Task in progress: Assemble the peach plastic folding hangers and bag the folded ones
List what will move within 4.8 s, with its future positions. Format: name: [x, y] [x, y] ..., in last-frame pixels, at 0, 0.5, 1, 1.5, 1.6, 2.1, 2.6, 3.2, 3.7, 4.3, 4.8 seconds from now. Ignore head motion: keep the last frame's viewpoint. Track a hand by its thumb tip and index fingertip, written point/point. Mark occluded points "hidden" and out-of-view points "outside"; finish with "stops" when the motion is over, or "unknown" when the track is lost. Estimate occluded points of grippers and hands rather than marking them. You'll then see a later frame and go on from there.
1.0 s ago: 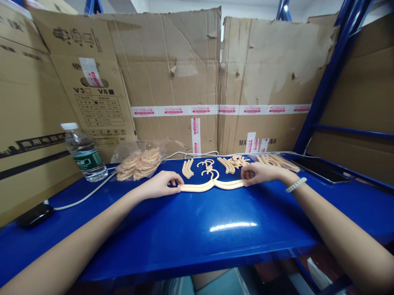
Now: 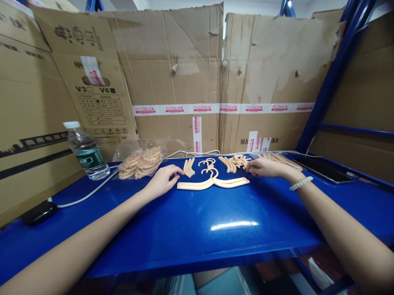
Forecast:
peach hanger arm: [186, 168] [186, 168] [186, 168] [186, 168] [185, 166] [179, 161] [197, 174] [187, 182] [188, 188] [188, 188] [188, 181]
peach hanger hook: [204, 163] [204, 163] [204, 163] [203, 162] [204, 161] [219, 157] [218, 157] [217, 164] [215, 167] [216, 171] [211, 172]
left hand: [178, 176]/[185, 176] [177, 175]/[189, 175] [176, 178]/[191, 173] [178, 178]/[191, 175] [179, 178]/[190, 176] [180, 171]/[186, 173] [204, 189]/[197, 184] [204, 187]/[195, 189] [203, 190]/[198, 196] [205, 192]/[199, 198] [210, 194]/[203, 188]
right hand: [249, 172]/[247, 174] [250, 170]/[248, 174] [222, 164]/[217, 165] [204, 168]/[205, 167] [204, 166]/[205, 164] [220, 155]/[218, 155] [218, 168]/[221, 166] [211, 178]/[213, 183] [210, 183]/[213, 185] [208, 185]/[213, 187] [204, 187]/[207, 190]

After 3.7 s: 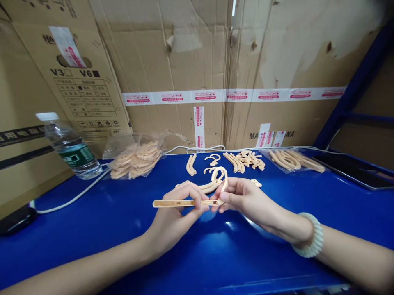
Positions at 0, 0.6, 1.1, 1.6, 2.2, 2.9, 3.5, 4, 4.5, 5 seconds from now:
peach hanger arm: [186, 203] [186, 201] [187, 191] [187, 191] [187, 190] [185, 188] [186, 183] [190, 184] [188, 183] [185, 186]
peach hanger hook: [223, 177] [225, 182] [218, 183] [213, 175] [214, 175] [213, 175] [204, 169] [208, 172] stops
peach hanger arm: [231, 161] [231, 161] [231, 161] [230, 159] [234, 160] [225, 159] [222, 170] [229, 176] stops
left hand: [205, 202]/[198, 211] [208, 205]/[200, 212] [215, 208]/[206, 198] [217, 207]/[207, 200] [217, 206]/[207, 199] [215, 202]/[205, 194] [208, 195]/[194, 181] [214, 201]/[197, 184] [212, 201]/[197, 186] [212, 201]/[193, 190]
right hand: [216, 196]/[219, 196] [212, 198]/[219, 199] [208, 202]/[210, 202] [236, 171]/[231, 173] [233, 163]/[230, 165] [231, 167]/[231, 154] [216, 197]/[215, 186] [215, 202]/[213, 196] [214, 206]/[214, 197] [211, 202]/[215, 195]

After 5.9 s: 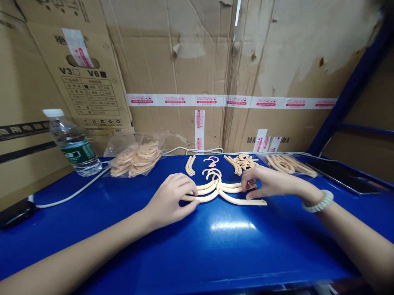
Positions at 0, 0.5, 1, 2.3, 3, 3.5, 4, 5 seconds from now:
peach hanger arm: [241, 202] [236, 198] stops
left hand: [196, 198]/[197, 199] [194, 199]/[198, 196] [194, 196]/[197, 196] [193, 187]/[189, 190] [189, 180]/[183, 182] [187, 179]/[181, 179] [185, 178]/[179, 178] [174, 178]/[192, 172]
right hand: [245, 197]/[244, 193] [239, 199]/[234, 183] [241, 192]/[239, 186] [248, 177]/[253, 178] [244, 173]/[249, 178] [243, 173]/[248, 178] [243, 172]/[248, 177] [216, 166]/[207, 165]

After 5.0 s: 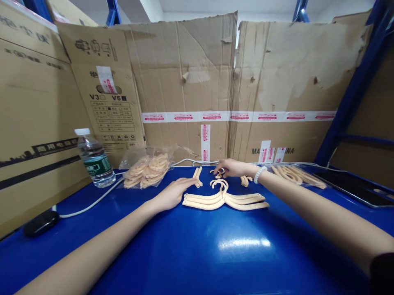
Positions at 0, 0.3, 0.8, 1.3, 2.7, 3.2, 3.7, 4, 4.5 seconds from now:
peach hanger arm: [195, 175] [191, 176] [187, 172] [210, 189] [202, 206] [201, 206] [203, 214] [199, 192] [201, 194]
peach hanger hook: [217, 172] [216, 171] [234, 166] [229, 173] [231, 189] [234, 190] [232, 198] [232, 190] [220, 185]
left hand: [183, 189]/[199, 183] [186, 187]/[196, 185] [191, 180]/[196, 184] [213, 204]/[208, 189] [215, 211]/[207, 219] [218, 215]/[209, 221] [219, 216]/[213, 227] [214, 204]/[205, 195] [222, 214]/[213, 206]
right hand: [223, 177]/[214, 176] [214, 175]/[215, 174] [236, 163]/[233, 162] [234, 187]/[233, 185] [224, 207]/[226, 208] [222, 208]/[229, 209] [224, 209]/[228, 214] [222, 208]/[228, 212] [234, 181]/[230, 180]

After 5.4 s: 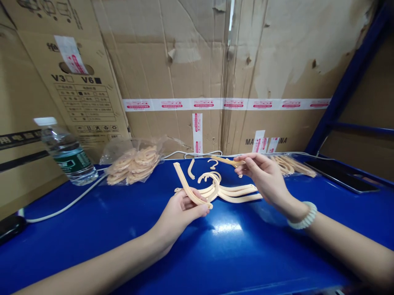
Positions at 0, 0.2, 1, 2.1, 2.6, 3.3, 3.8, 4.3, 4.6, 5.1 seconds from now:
peach hanger arm: [188, 190] [187, 190] [187, 190] [179, 186] [208, 225] [203, 202] [203, 198] stops
peach hanger hook: [212, 179] [211, 179] [202, 187] [199, 167] [215, 189] [212, 177] stops
peach hanger arm: [227, 161] [214, 169] [229, 186] [233, 186] [240, 215] [233, 196] [231, 194] [230, 196] [228, 195] [226, 195]
left hand: [213, 209]/[202, 198] [213, 208]/[202, 198] [214, 209]/[202, 195] [196, 187]/[186, 187] [201, 209]/[202, 206] [196, 209]/[202, 206] [195, 209]/[201, 203] [195, 209]/[202, 204] [197, 209]/[201, 210] [201, 211]/[199, 220]
right hand: [244, 158]/[237, 161] [235, 170]/[231, 169] [216, 206]/[215, 200] [234, 192]/[236, 186] [239, 217]/[242, 210] [239, 193]/[239, 195] [238, 191]/[238, 193] [235, 196]/[237, 195] [233, 199]/[237, 203] [232, 210]/[231, 213]

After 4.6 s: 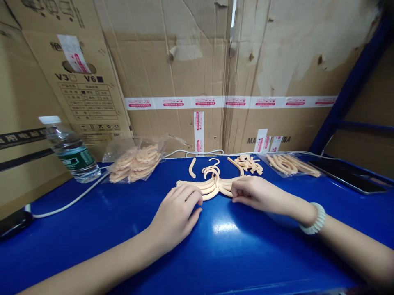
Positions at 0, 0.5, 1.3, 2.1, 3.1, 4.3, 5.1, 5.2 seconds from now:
peach hanger arm: [229, 194] [227, 194] [240, 194] stops
peach hanger arm: [191, 168] [191, 168] [191, 168] [193, 162] [192, 197] [196, 206] [192, 189] [192, 190]
peach hanger hook: [215, 161] [215, 161] [216, 160] [230, 154] [227, 174] [228, 176] [218, 181] [204, 181]
left hand: [198, 207]/[201, 208] [201, 209]/[200, 218] [190, 161]/[188, 162] [196, 162]/[197, 163] [204, 199]/[198, 201] [208, 206]/[200, 209] [217, 207]/[205, 199] [216, 207]/[204, 199]
right hand: [233, 198]/[238, 202] [232, 208]/[232, 212] [220, 161]/[216, 161] [232, 150]/[226, 152] [222, 191]/[220, 196] [220, 194]/[223, 199] [215, 194]/[214, 193] [226, 175]/[221, 174]

